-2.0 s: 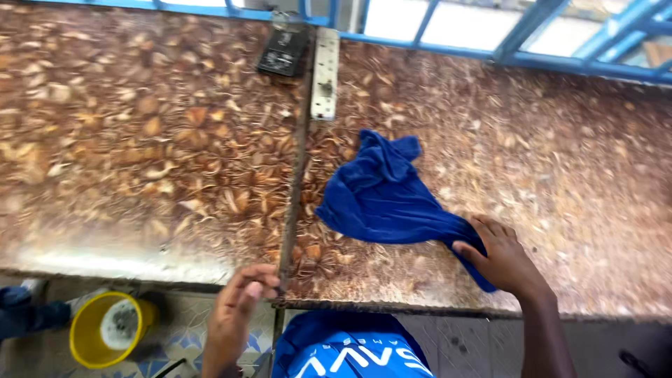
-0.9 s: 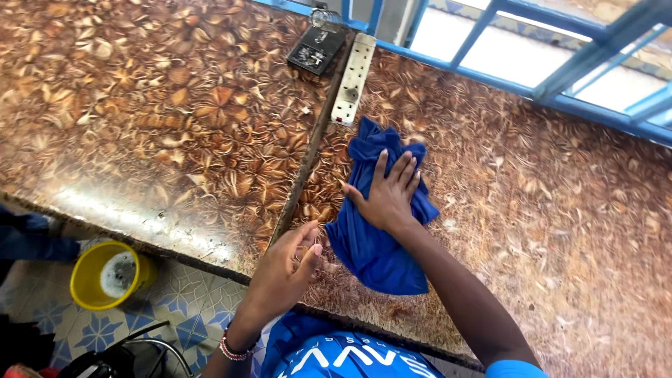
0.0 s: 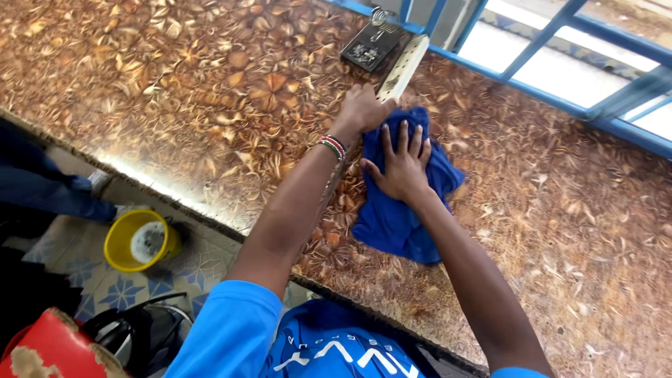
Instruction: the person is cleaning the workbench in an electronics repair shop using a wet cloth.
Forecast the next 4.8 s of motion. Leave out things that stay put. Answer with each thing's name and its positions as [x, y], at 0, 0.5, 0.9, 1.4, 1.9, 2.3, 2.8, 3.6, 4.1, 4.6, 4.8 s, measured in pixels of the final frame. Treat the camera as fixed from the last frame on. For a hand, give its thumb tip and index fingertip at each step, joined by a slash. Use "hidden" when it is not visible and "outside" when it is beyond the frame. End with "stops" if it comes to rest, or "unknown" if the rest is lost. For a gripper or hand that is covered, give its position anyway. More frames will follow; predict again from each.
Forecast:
blue cloth: [405, 191] [379, 252] [368, 258] [428, 167] [423, 135] [424, 113] [464, 135] [519, 172] [597, 174] [554, 201] [625, 185]
white power strip: [402, 71] [403, 77] [406, 70] [402, 71] [401, 72] [399, 72] [402, 81] [406, 83] [399, 90] stops
left hand: [397, 101]/[372, 95] [401, 108]/[375, 108] [396, 92]/[374, 102] [395, 96]/[371, 96] [395, 96]/[372, 94] [391, 93]/[370, 95] [402, 110]/[377, 105] [402, 131]/[387, 103] [249, 234]/[220, 216] [263, 245]/[278, 249] [260, 249]/[275, 257]
right hand: [361, 164]/[384, 128] [319, 282]/[323, 230] [339, 277]/[321, 259] [399, 136]/[417, 105] [402, 81]/[410, 65] [406, 71]/[422, 50] [457, 109]/[466, 90] [467, 183]/[512, 141] [588, 131]/[628, 147] [537, 193]/[569, 165] [635, 160]/[664, 176]

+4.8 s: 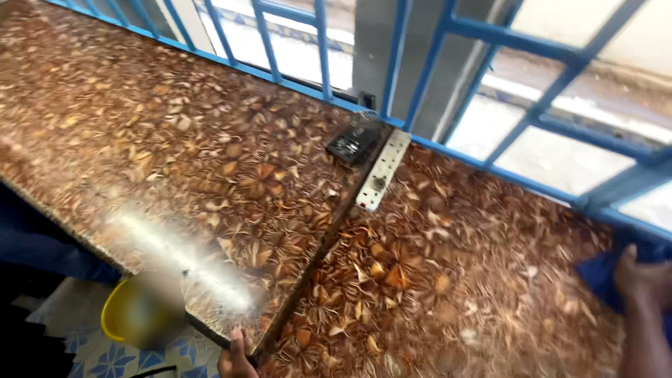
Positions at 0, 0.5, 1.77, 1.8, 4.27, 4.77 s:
blue cloth: [625, 271] [603, 266] outside outside outside outside
left hand: [235, 329]/[251, 338] [229, 326]/[234, 331] [241, 318]/[243, 320] [241, 318]/[244, 320] outside outside
right hand: [629, 245]/[666, 263] [572, 249]/[622, 228] outside/[428, 366] outside/[404, 350] unknown

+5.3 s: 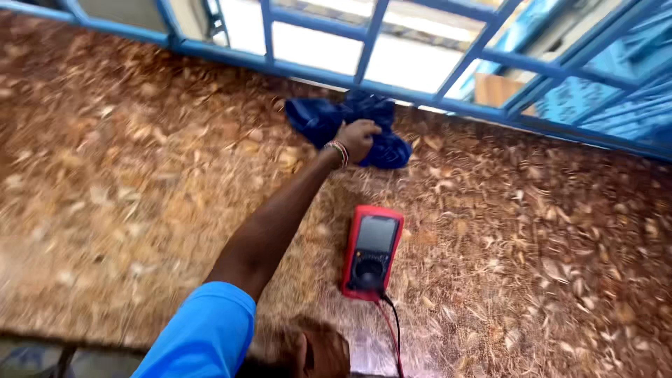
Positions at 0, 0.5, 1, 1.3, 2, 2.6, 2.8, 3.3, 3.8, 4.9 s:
blue cloth: [352, 128] [359, 148] [359, 148] [348, 144] [343, 137] [239, 268] [241, 276] [211, 258] [276, 289] [289, 264]
red multimeter with test leads: [372, 253] [389, 254] [269, 273] [254, 272] [253, 270] [267, 293] [268, 293] [258, 291] [263, 266] [260, 260]
left hand: [370, 145]/[379, 132] [389, 273]/[367, 236] [240, 305]/[242, 270] [221, 323]/[201, 269] [204, 339]/[189, 273] [246, 316]/[232, 291] [249, 313]/[237, 309] [241, 323]/[220, 284] [232, 321]/[220, 274] [223, 355]/[217, 293]
right hand: [303, 340]/[296, 334] [308, 357]/[306, 353] outside [326, 172]/[346, 157] [306, 129]/[326, 116] [228, 274]/[229, 237] [239, 312]/[208, 295] [202, 269]/[190, 244] [268, 302]/[276, 271] [273, 294]/[272, 272]

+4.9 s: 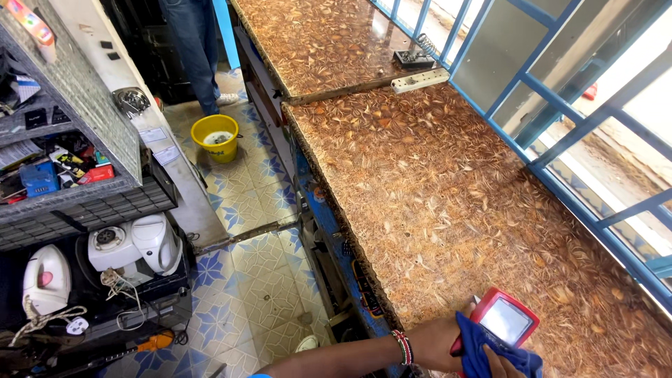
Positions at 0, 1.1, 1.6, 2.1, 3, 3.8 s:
blue cloth: [494, 352] [510, 372] outside [524, 360] [518, 363] outside
right hand: [469, 358]/[485, 343] [467, 375]/[480, 355] outside/[502, 370] [508, 366]/[514, 340] [492, 375]/[478, 347] outside/[475, 357]

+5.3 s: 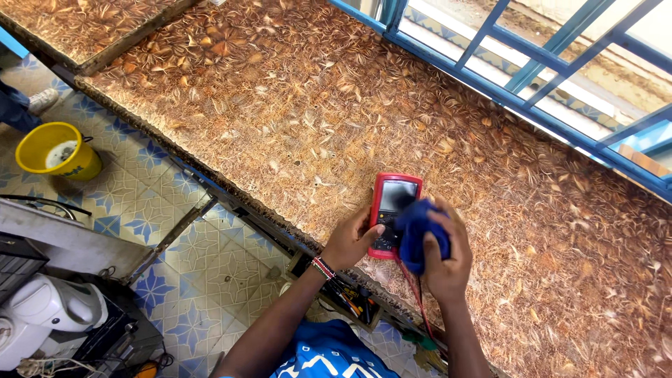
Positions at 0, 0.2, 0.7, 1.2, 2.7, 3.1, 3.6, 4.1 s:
blue cloth: [422, 235] [414, 217] [419, 228] [416, 227] [420, 238] [421, 237] [416, 234] [414, 234]
red multimeter with test leads: [395, 214] [391, 215] [395, 212] [393, 210] [364, 225] [294, 192] [305, 144] [310, 145]
left hand: [382, 226]/[387, 206] [382, 226]/[387, 203] [385, 226]/[387, 215] [383, 228]/[384, 212] [348, 229]/[363, 220] [279, 193]/[289, 184] [293, 133]/[302, 140] [286, 197]/[295, 201]
right hand: [421, 237]/[425, 215] [387, 226]/[409, 195] [403, 232]/[429, 212] [402, 229]/[429, 211] [416, 237]/[431, 215] [418, 234]/[432, 212] [410, 230]/[429, 210] [405, 231]/[425, 214]

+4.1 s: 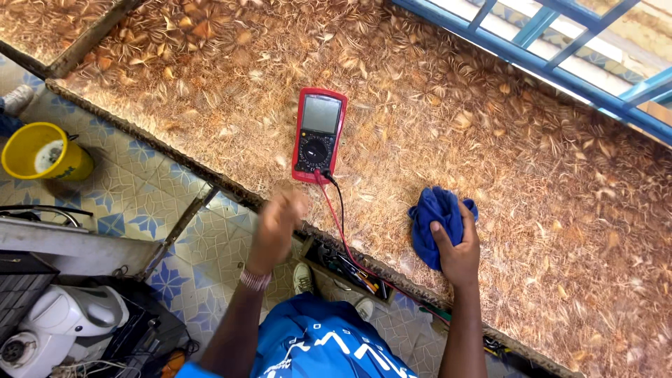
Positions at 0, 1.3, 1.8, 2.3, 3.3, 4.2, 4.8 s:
blue cloth: [439, 225] [437, 231] [446, 231] [562, 236] [430, 197] [463, 209] [455, 227]
left hand: [301, 201]/[310, 203] [416, 305]/[413, 335] [318, 274]/[313, 278] [256, 228]/[252, 223] [309, 146]/[271, 100] [347, 215]/[351, 215] [434, 279]/[436, 234]
right hand: [430, 224]/[449, 203] [418, 232]/[430, 202] [447, 225]/[462, 197] [563, 229]/[596, 206] [423, 182]/[466, 155] [414, 234]/[468, 204] [456, 270]/[483, 240]

